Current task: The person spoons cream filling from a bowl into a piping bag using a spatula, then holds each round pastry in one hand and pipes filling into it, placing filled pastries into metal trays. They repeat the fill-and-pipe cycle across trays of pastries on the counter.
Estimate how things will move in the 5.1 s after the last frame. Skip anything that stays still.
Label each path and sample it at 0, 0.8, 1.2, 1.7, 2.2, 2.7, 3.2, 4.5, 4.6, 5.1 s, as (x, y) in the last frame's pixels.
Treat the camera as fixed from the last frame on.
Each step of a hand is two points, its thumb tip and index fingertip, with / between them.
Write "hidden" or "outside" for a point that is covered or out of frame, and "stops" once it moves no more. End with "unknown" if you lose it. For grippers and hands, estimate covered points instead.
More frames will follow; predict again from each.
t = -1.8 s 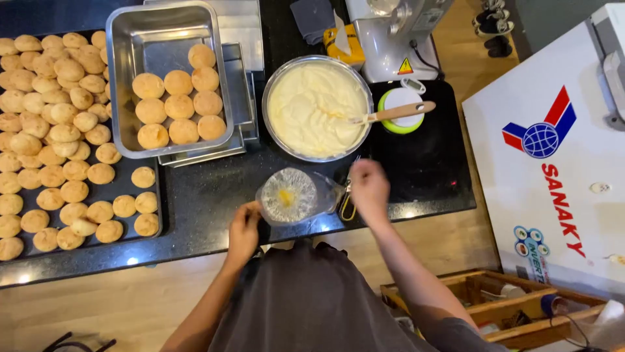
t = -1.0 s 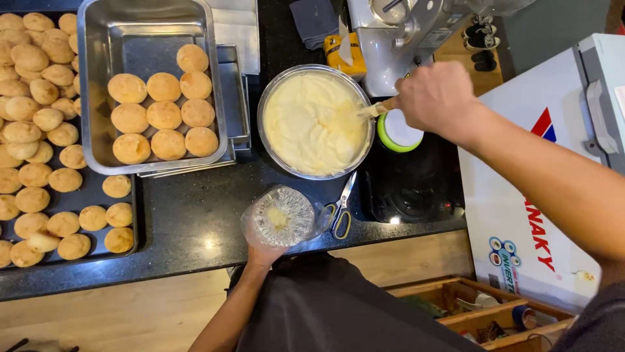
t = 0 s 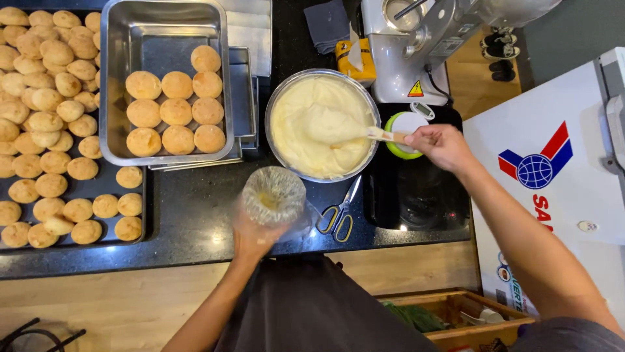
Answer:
wooden-handled spatula: (371, 133) (331, 188) (302, 240) (338, 236) (377, 131) (361, 132) (371, 139) (362, 151) (362, 150) (369, 148)
clear plastic piping bag: (273, 198) (292, 213) (280, 230) (274, 214) (276, 206) (269, 201) (267, 198) (269, 212) (267, 208) (265, 201)
clear plastic cup: (272, 201) (289, 220) (282, 242) (275, 227) (280, 214) (277, 200) (272, 207) (267, 223) (266, 218) (268, 214)
left hand: (297, 217)/(268, 189) (305, 239)/(268, 193) (298, 268)/(275, 211) (292, 251)/(265, 215) (294, 239)/(270, 193) (293, 227)/(262, 188) (286, 224)/(254, 186) (288, 244)/(262, 204) (286, 242)/(255, 201) (283, 232)/(256, 196)
right hand: (407, 141)/(410, 149) (348, 186)/(361, 169) (335, 241)/(340, 236) (409, 242)/(403, 222) (399, 127)/(413, 124) (395, 136)/(405, 143) (416, 135)/(426, 135) (376, 149)/(396, 144) (379, 152)/(404, 155) (402, 156)/(411, 170)

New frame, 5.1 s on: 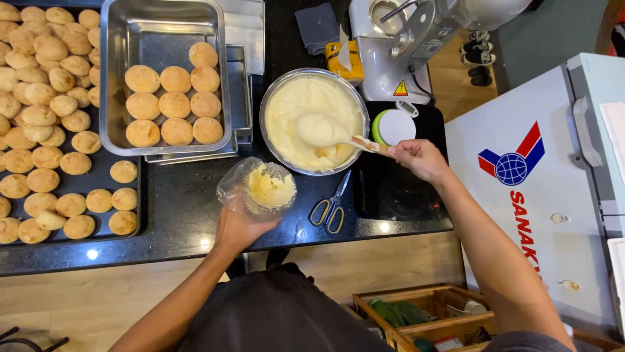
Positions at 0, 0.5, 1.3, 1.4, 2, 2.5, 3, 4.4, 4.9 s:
wooden-handled spatula: (359, 143) (336, 159) (346, 166) (358, 149) stops
clear plastic piping bag: (262, 190) (264, 187) (252, 202) (256, 203) (269, 208) (255, 213) (278, 204) (276, 68) (330, 104)
clear plastic cup: (268, 195) (266, 201) (248, 215) (254, 213) (268, 216) stops
left hand: (278, 220)/(253, 185) (282, 220)/(259, 180) (277, 237)/(267, 208) (279, 234)/(249, 196) (239, 239)/(238, 213) (214, 219)/(227, 226) (214, 215)/(210, 225) (387, 172)/(367, 123) (370, 70)/(327, 32)
right hand: (391, 150)/(399, 164) (379, 149)/(394, 146) (395, 162)/(416, 158) (400, 147)/(423, 140) (407, 128)/(393, 152) (294, 193)/(281, 199) (351, 172)/(336, 168) (289, 96)/(300, 46) (325, 64)/(306, 63)

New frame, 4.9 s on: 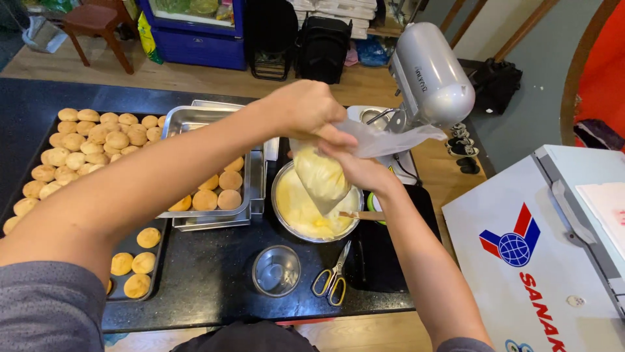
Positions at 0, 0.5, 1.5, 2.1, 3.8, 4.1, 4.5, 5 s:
clear plastic piping bag: (324, 171) (327, 174) (348, 196) (361, 219) (409, 236) (395, 232) (377, 227) (375, 218)
round golden pastry: (43, 229) (43, 229) (43, 229) (43, 229) (78, 215) (74, 226) (226, 159) (316, 184)
left hand: (350, 146)/(320, 125) (363, 171)/(342, 141) (346, 208)/(347, 181) (349, 236)/(354, 205) (82, 213)/(74, 204) (70, 223)/(63, 220) (219, 160)/(217, 149) (311, 187)/(313, 173)
right hand: (320, 144)/(306, 145) (325, 157)/(319, 152) (381, 179)/(363, 161) (383, 203)/(373, 178) (451, 235)/(444, 230) (439, 241)/(426, 229) (431, 237)/(408, 236) (429, 218)/(413, 227)

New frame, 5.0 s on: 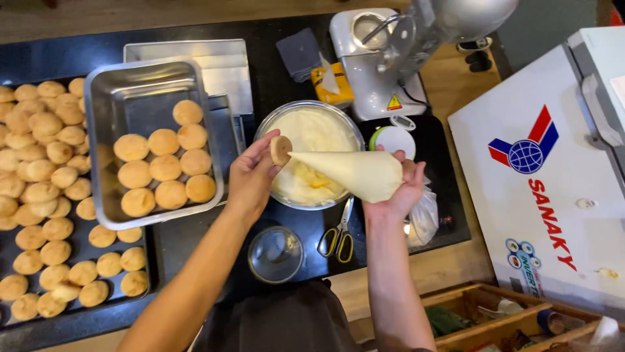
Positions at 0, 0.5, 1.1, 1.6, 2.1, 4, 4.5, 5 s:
clear plastic piping bag: (361, 173) (364, 173) (361, 173) (362, 175) (366, 177) hidden hidden (405, 184)
round golden pastry: (280, 151) (294, 160) (292, 164) (292, 166) (295, 170) (180, 120) stops
round golden pastry: outside outside outside outside outside outside (9, 256) (50, 201)
left hand: (276, 152)/(278, 133) (291, 166)/(292, 144) (292, 169)/(294, 150) (290, 170)/(293, 151) (295, 175)/(296, 157) (44, 251)/(29, 251) (25, 248)/(2, 249) (65, 211)/(54, 207)
right hand: (426, 163)/(407, 180) (427, 158)/(408, 178) (417, 152)/(405, 175) (415, 155)/(405, 177) (425, 157)/(411, 178) unknown

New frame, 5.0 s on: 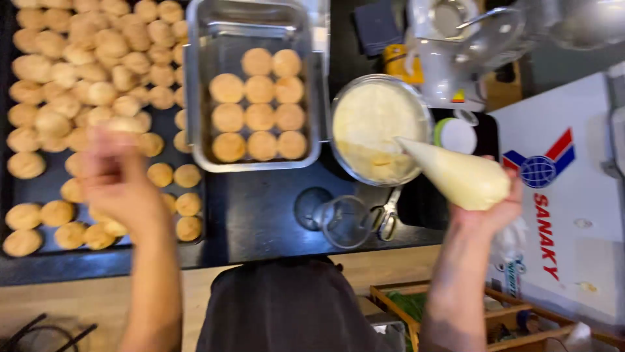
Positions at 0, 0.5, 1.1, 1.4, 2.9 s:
clear plastic piping bag: (464, 177) (469, 192) (468, 191) (465, 188) (466, 198)
round golden pastry: (121, 128) (411, 170) (405, 167) (399, 163) (374, 164)
left hand: (129, 142)/(115, 135) (388, 167)/(391, 143) (402, 178)/(397, 145) (397, 175)/(393, 143) (383, 161)/(381, 157)
right hand: (515, 177)/(509, 181) (541, 184)/(526, 215) (540, 174)/(524, 204) (536, 170)/(519, 200) (525, 202)/(516, 219)

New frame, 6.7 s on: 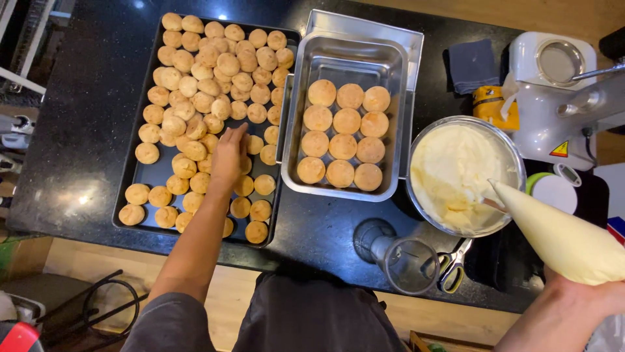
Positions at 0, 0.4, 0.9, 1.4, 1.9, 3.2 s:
clear plastic piping bag: hidden (559, 232) (529, 227) (530, 239) (543, 246) (534, 240)
round golden pastry: hidden (236, 142) (324, 144) (462, 205) (462, 207) (457, 203)
left hand: (249, 137)/(246, 125) (254, 146)/(251, 137) (320, 149)/(315, 131) (448, 196)/(462, 177) (461, 220)/(463, 183) (460, 215)/(460, 184)

